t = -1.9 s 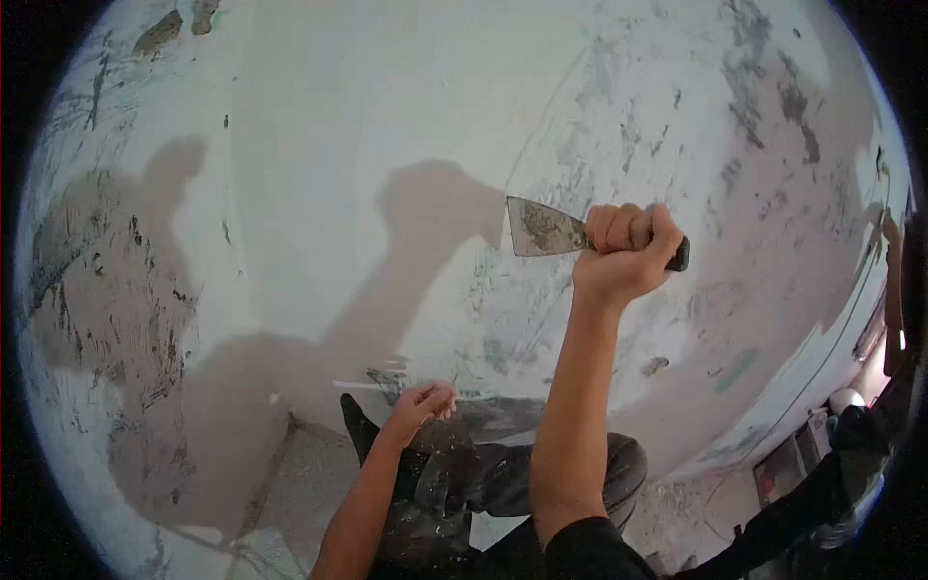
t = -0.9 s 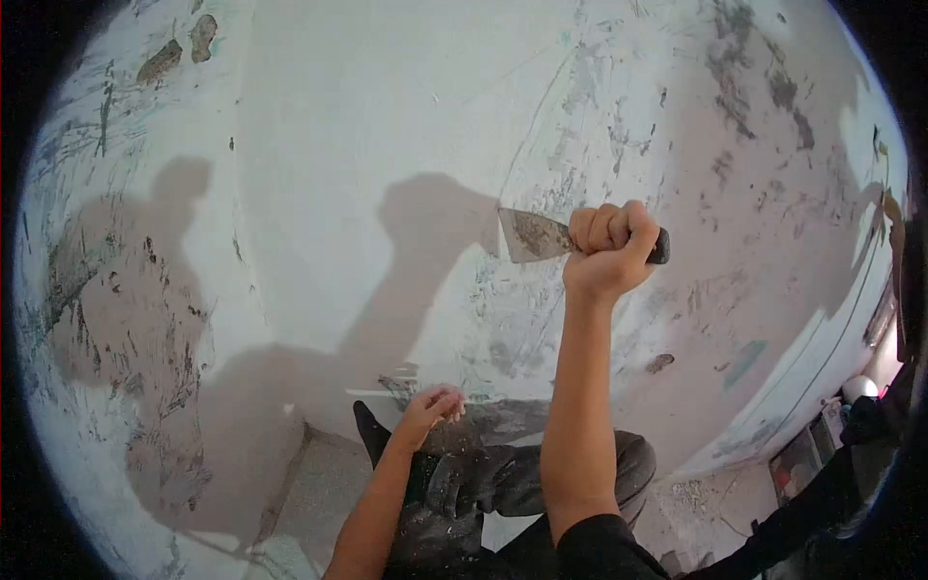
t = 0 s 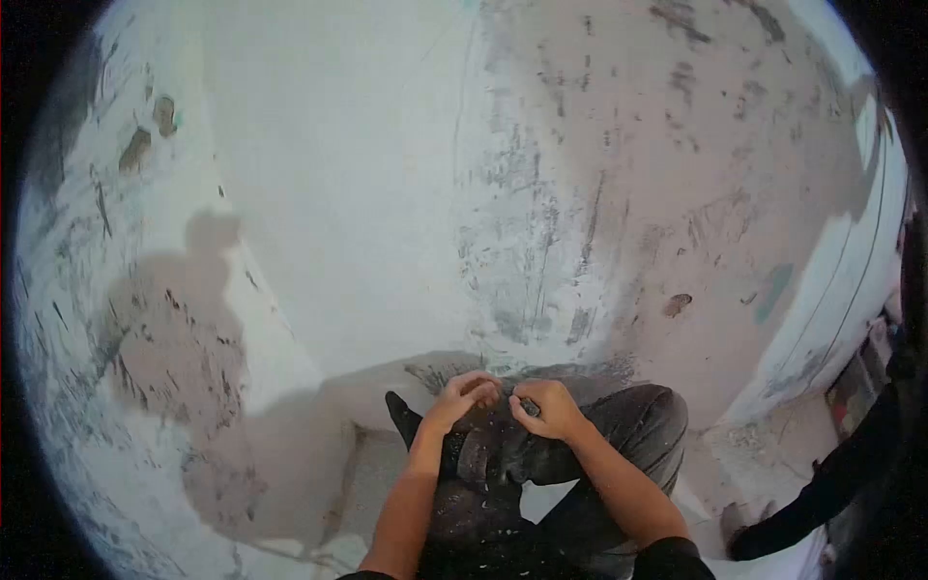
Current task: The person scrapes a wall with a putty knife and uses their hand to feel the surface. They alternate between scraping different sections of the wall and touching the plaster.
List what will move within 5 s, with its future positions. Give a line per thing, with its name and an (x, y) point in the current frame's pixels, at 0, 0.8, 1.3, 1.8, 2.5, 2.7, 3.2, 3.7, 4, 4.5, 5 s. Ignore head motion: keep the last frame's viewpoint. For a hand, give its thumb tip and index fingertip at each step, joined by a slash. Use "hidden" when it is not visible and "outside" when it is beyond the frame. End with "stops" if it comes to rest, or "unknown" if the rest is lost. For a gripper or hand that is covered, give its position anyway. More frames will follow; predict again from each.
metal putty knife with black handle: (519, 403) (513, 393) (511, 394) (475, 225) (532, 339) (527, 384) (520, 382) (517, 178) (486, 182) (457, 200) (514, 355)
right hand: (513, 406)/(514, 401) (516, 391)/(518, 385) (518, 384)/(520, 388) (563, 203)/(533, 223) (596, 335)/(582, 340) (589, 376)/(568, 385) (561, 396)/(552, 374) (571, 211)/(561, 190) (536, 215)/(528, 189) (503, 246)/(498, 207) (544, 389)/(543, 355)

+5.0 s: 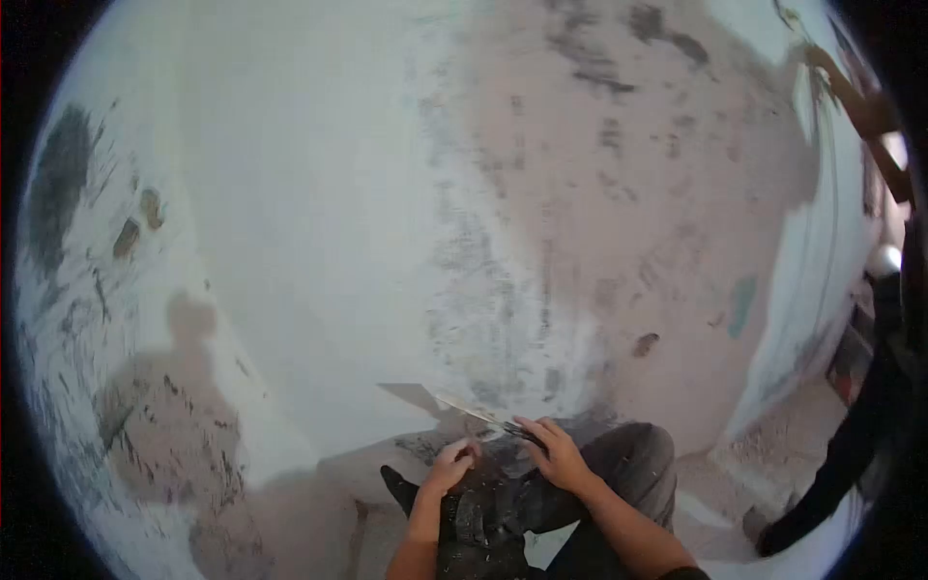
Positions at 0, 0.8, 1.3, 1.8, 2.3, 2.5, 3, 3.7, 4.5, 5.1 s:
metal putty knife with black handle: (492, 419) (482, 442) (481, 443) (485, 444) (478, 439) (496, 385) (473, 140) (467, 116) (484, 124) (481, 123)
left hand: (472, 456)/(476, 455) (475, 456)/(482, 454) (480, 455)/(489, 456) (484, 455)/(491, 458) (477, 452)/(486, 458) (480, 452)/(485, 455) (481, 455)/(486, 456) (486, 455)/(489, 459) stops
right hand: (525, 445)/(519, 416) (517, 455)/(510, 428) (516, 452)/(511, 425) (516, 453)/(510, 431) (512, 459)/(501, 437) (533, 422)/(523, 389) (522, 181)/(492, 133) (519, 152)/(485, 121) (527, 169)/(485, 135) (525, 168)/(486, 137)

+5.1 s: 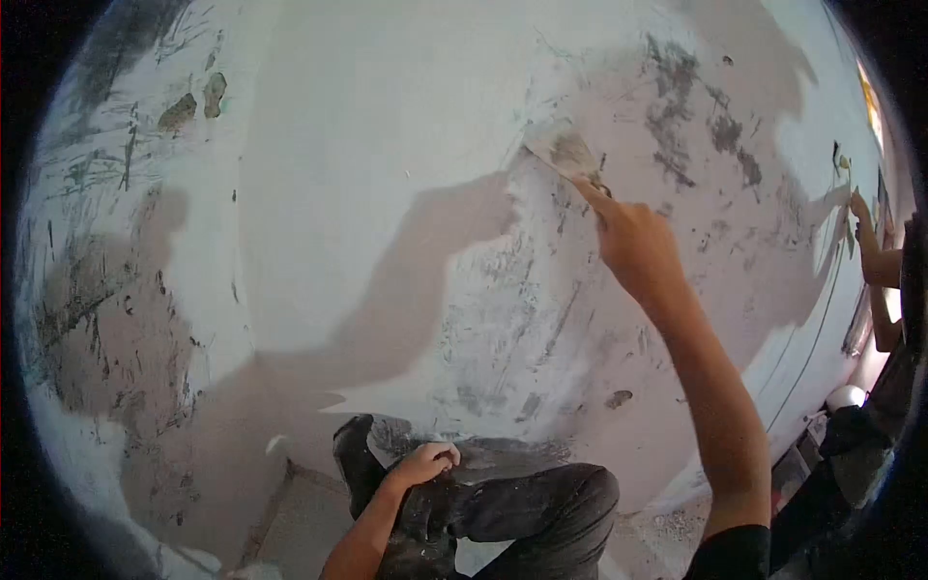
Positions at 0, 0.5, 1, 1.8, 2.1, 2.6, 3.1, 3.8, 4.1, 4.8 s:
metal putty knife with black handle: (583, 168) (581, 167) (575, 165) (584, 169) (580, 158) (589, 173) (580, 190) (561, 208) (562, 202) (560, 214)
left hand: (452, 461)/(456, 461) (448, 464)/(453, 468) (451, 462)/(455, 465) (448, 463)/(453, 467) (449, 463)/(455, 467) (449, 455)/(453, 457) (547, 214)/(539, 197) (535, 210)/(543, 165) (535, 209)/(541, 165) (531, 218)/(540, 172)
right hand: (603, 220)/(581, 181) (602, 217)/(582, 180) (603, 217)/(579, 179) (610, 216)/(587, 181) (604, 194)/(573, 158) (616, 225)/(597, 185) (589, 243)/(594, 181) (557, 244)/(573, 208) (556, 246)/(568, 211) (553, 258)/(563, 222)

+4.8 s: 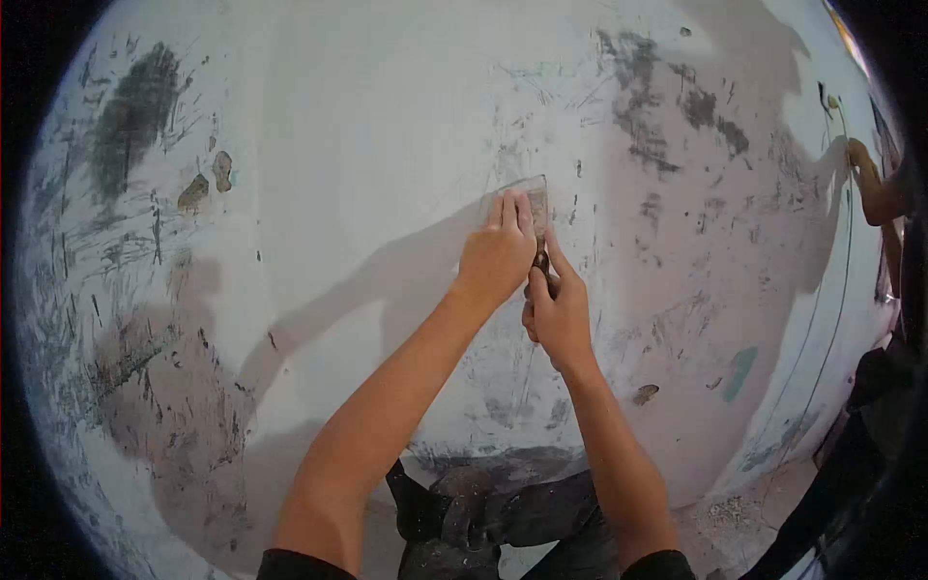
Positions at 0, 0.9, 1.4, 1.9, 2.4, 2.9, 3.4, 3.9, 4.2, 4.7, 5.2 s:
metal putty knife with black handle: (539, 229) (538, 208) (536, 231) (538, 222) (538, 218) (535, 215) (555, 309) (644, 411) (635, 413) (587, 437) (598, 428)
left hand: (517, 237)/(516, 193) (513, 210)/(515, 171) (510, 236)/(515, 196) (520, 229)/(516, 189) (515, 216)/(510, 179) (514, 218)/(509, 179) (517, 274)/(533, 233) (464, 225)/(487, 190) (362, 342)/(379, 309) outside (203, 456)/(198, 426)
right hand: (535, 271)/(544, 236) (532, 239)/(545, 212) (528, 270)/(540, 236) (538, 266)/(544, 234) (531, 257)/(544, 221) (525, 260)/(537, 226) (557, 345)/(573, 305) (640, 444)/(658, 420) (625, 444)/(648, 417) (592, 455)/(618, 420) (610, 449)/(633, 423)

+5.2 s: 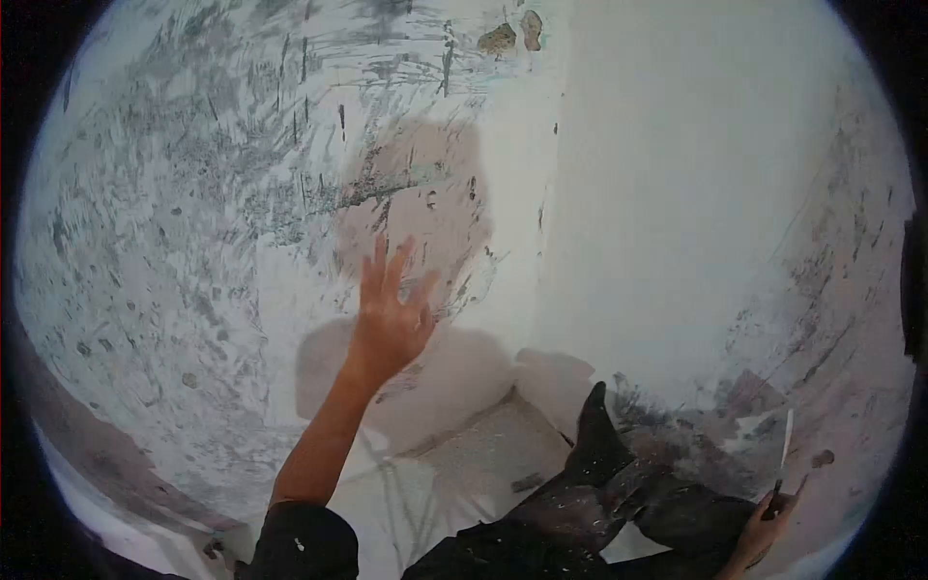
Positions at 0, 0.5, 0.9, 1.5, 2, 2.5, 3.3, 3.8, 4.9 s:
metal putty knife with black handle: (782, 467) (782, 472) (783, 470) (772, 475) (821, 369) (858, 248) (858, 238) (856, 243) (858, 235)
left hand: (426, 311)/(438, 277) (416, 270)/(423, 227) (452, 323)/(469, 281) (589, 346)/(609, 317) (824, 339)/(859, 318) (848, 247)/(871, 222) (844, 238)/(859, 212) (847, 239)/(860, 220) (847, 235)/(862, 210)
right hand: (775, 494)/(805, 482) (776, 495)/(801, 481) (776, 496)/(805, 483) (767, 495)/(795, 473) (813, 382)/(832, 347) (850, 292)/(860, 259) (845, 281)/(852, 247) stops

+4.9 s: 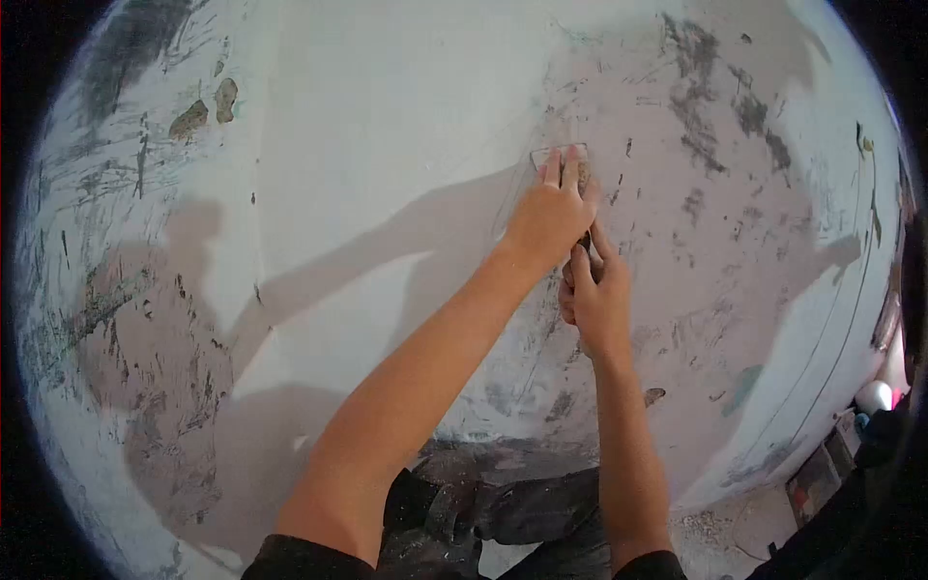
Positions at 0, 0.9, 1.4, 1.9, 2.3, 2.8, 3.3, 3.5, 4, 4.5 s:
metal putty knife with black handle: (583, 200) (580, 195) (583, 219) (573, 222) (571, 224) (571, 219) (571, 210) stops
left hand: (570, 205)/(586, 174) (568, 199)/(583, 166) (565, 225)/(581, 191) (562, 221)/(578, 191) (564, 215)/(579, 186) (561, 212)/(578, 179) (564, 206)/(578, 174) (567, 213)/(581, 179) (569, 201)/(583, 170) (565, 201)/(580, 176)
right hand: (580, 251)/(585, 216) (576, 240)/(579, 204) (576, 268)/(580, 232) (567, 269)/(574, 229) (561, 265)/(568, 234) (561, 264)/(571, 224) (564, 256)/(575, 220) (567, 255)/(578, 221) (565, 251)/(576, 212) (565, 256)/(571, 216)

